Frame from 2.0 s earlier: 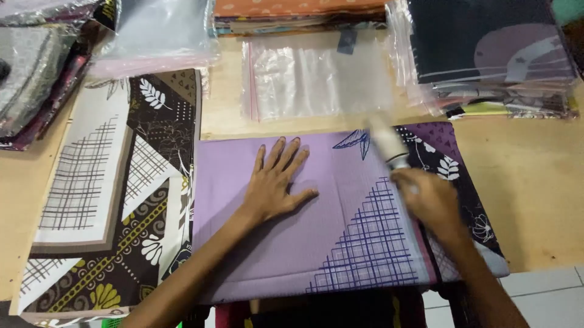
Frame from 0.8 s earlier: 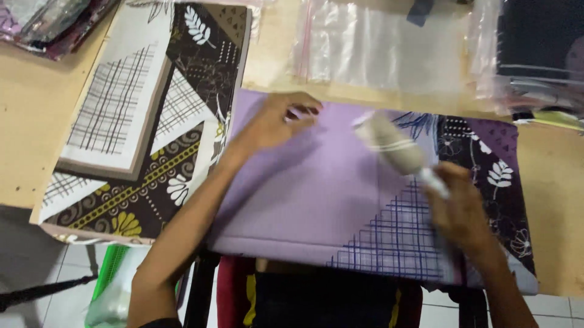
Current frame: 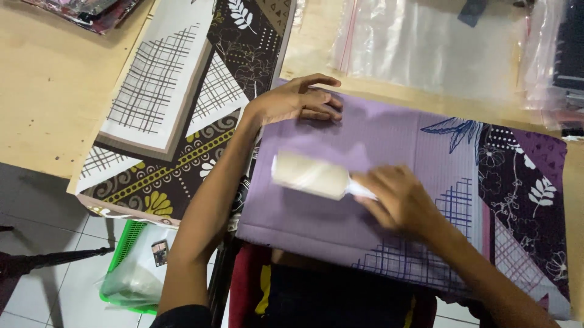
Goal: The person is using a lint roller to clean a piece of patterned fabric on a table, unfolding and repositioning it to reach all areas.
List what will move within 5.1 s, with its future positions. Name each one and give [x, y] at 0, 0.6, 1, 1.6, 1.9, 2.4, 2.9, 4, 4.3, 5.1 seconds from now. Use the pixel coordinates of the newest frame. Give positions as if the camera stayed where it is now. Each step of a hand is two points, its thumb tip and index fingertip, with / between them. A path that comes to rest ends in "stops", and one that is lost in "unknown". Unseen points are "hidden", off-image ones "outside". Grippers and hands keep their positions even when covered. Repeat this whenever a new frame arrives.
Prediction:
white lint roller: [319, 178] [285, 271] [320, 200] [377, 219] [468, 241] [401, 228] [421, 236] [523, 256] [426, 234] [488, 170]
left hand: [331, 101]/[343, 86] [326, 89]/[337, 84] [323, 100]/[332, 99] [317, 191]/[317, 155] [330, 201]/[327, 153] [330, 200]/[330, 155] [331, 202]/[330, 156] [331, 201]/[326, 156] [328, 199]/[327, 155] [368, 155]/[369, 119]
right hand: [358, 199]/[349, 181] [331, 291]/[317, 258] [311, 267]/[303, 269] [367, 273]/[358, 268] [437, 285]/[423, 280] [396, 283]/[383, 279] [408, 293]/[395, 286] [421, 283]/[410, 289] [425, 284]/[422, 302] [453, 222]/[444, 208]

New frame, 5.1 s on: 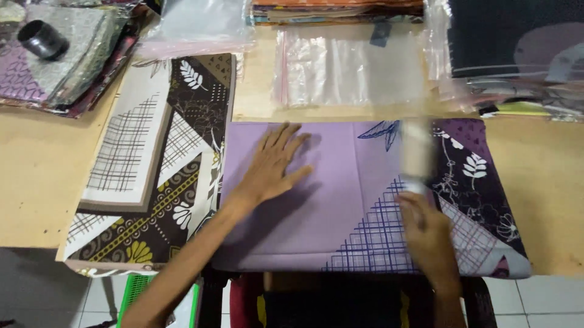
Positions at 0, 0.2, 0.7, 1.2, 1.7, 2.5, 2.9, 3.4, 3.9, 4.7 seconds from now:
white lint roller: [416, 157] [363, 148] [445, 130] [469, 137] [424, 146] [468, 135] [421, 143] [378, 155] [437, 147] [390, 205]
left hand: [311, 167]/[309, 137] [317, 165]/[312, 127] [315, 165]/[311, 125] [314, 166]/[310, 124] [314, 166]/[310, 125] [315, 165]/[311, 123] [314, 165]/[310, 123] [314, 164]/[310, 124] [315, 161]/[311, 119] [339, 220]/[350, 169]
right hand: [402, 208]/[393, 198] [368, 192]/[359, 188] [448, 175]/[440, 168] [467, 181]/[460, 172] [428, 189]/[421, 180] [466, 177]/[458, 169] [424, 186]/[418, 178] [387, 196]/[381, 195] [430, 197]/[424, 187] [400, 261]/[393, 246]

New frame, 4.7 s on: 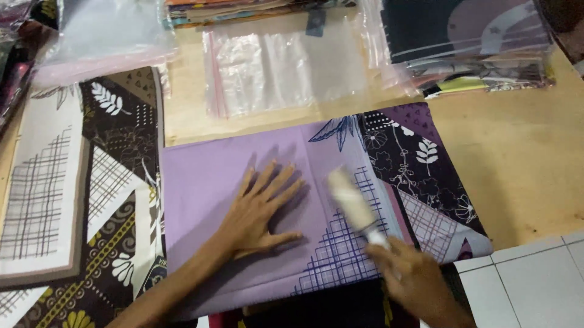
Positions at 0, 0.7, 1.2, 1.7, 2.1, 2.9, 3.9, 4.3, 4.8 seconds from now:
white lint roller: [355, 206] [360, 245] [453, 203] [416, 181] [371, 153] [351, 133] [211, 251] [210, 219] [213, 221]
left hand: [303, 239]/[305, 182] [282, 273]/[276, 219] [257, 257]/[245, 209] [270, 251]/[255, 201] [275, 188]/[264, 144] [271, 176]/[259, 136] [186, 140]/[198, 128] [187, 144]/[198, 128] [189, 138]/[195, 126]
right hand: [374, 263]/[365, 248] [378, 303]/[366, 288] [449, 261]/[440, 248] [418, 236]/[415, 220] [386, 200]/[375, 188] [362, 167]/[357, 169] [254, 243]/[244, 238] [246, 225]/[244, 211] [262, 234]/[255, 223]

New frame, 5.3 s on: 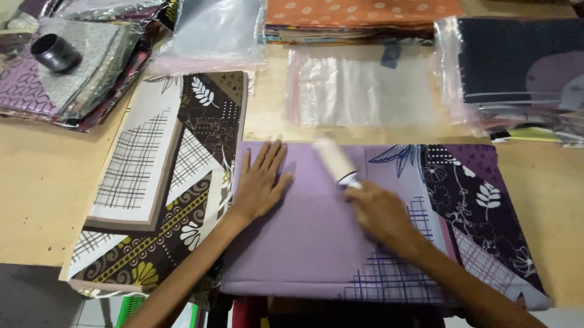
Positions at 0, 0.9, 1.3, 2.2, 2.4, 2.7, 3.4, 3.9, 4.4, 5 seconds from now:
white lint roller: [338, 166] [434, 158] [467, 157] [403, 219] [421, 222] [498, 222] [557, 269] [464, 251] [389, 215] [445, 177]
right hand: [354, 203]/[346, 205] [439, 202]/[429, 196] [463, 206]/[452, 199] [413, 274]/[404, 260] [425, 275]/[421, 262] [481, 268]/[473, 261] [534, 317]/[525, 304] [463, 310]/[459, 294] [403, 270]/[397, 254] [442, 228]/[433, 216]

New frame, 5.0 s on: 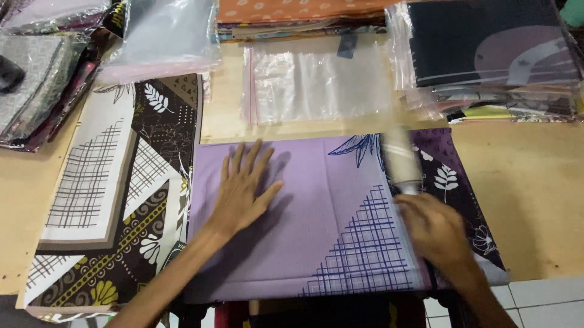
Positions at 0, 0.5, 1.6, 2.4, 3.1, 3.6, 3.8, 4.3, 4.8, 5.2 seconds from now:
white lint roller: [402, 162] [441, 149] [350, 241] [509, 190] [390, 156] [437, 147] [361, 172] [441, 144] [400, 157] [371, 154]
left hand: [280, 183]/[272, 147] [278, 169]/[274, 134] [313, 235]/[316, 191] [265, 185]/[262, 151] [267, 181]/[261, 149] [265, 178]/[258, 145] [265, 178]/[259, 146] [265, 179]/[258, 147] [263, 179]/[257, 147] [238, 155]/[241, 140]
right hand: [403, 212]/[395, 202] [439, 191]/[430, 182] [368, 296]/[359, 281] [501, 247]/[519, 239] [401, 192]/[392, 191] [437, 191]/[425, 187] [377, 217]/[369, 202] [445, 183]/[433, 179] [410, 198]/[402, 189] [395, 190]/[399, 172]

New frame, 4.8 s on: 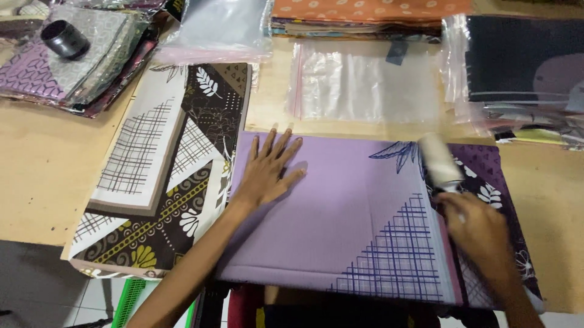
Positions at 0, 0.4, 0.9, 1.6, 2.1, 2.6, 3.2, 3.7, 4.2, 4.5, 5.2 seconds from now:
white lint roller: [442, 166] [414, 158] [263, 185] [256, 244] [280, 160] [322, 144] [396, 150] [481, 152] [427, 165] [503, 162] [513, 231]
left hand: [304, 170]/[300, 138] [285, 143]/[288, 129] [273, 130]/[283, 125] [271, 132]/[280, 125] [241, 102]/[253, 106] [287, 134]/[282, 125] [296, 142]/[285, 134] [297, 143]/[284, 139] [326, 188]/[331, 150] [328, 190]/[333, 151] [316, 235]/[313, 189]
right hand: [447, 209]/[439, 199] [437, 198]/[442, 180] [298, 200]/[289, 187] [293, 254]/[288, 237] [308, 196]/[297, 196] [334, 180]/[328, 179] [396, 191]/[392, 187] [474, 191]/[467, 184] [430, 208]/[421, 199] [487, 206]/[479, 199] [498, 288]/[485, 280]

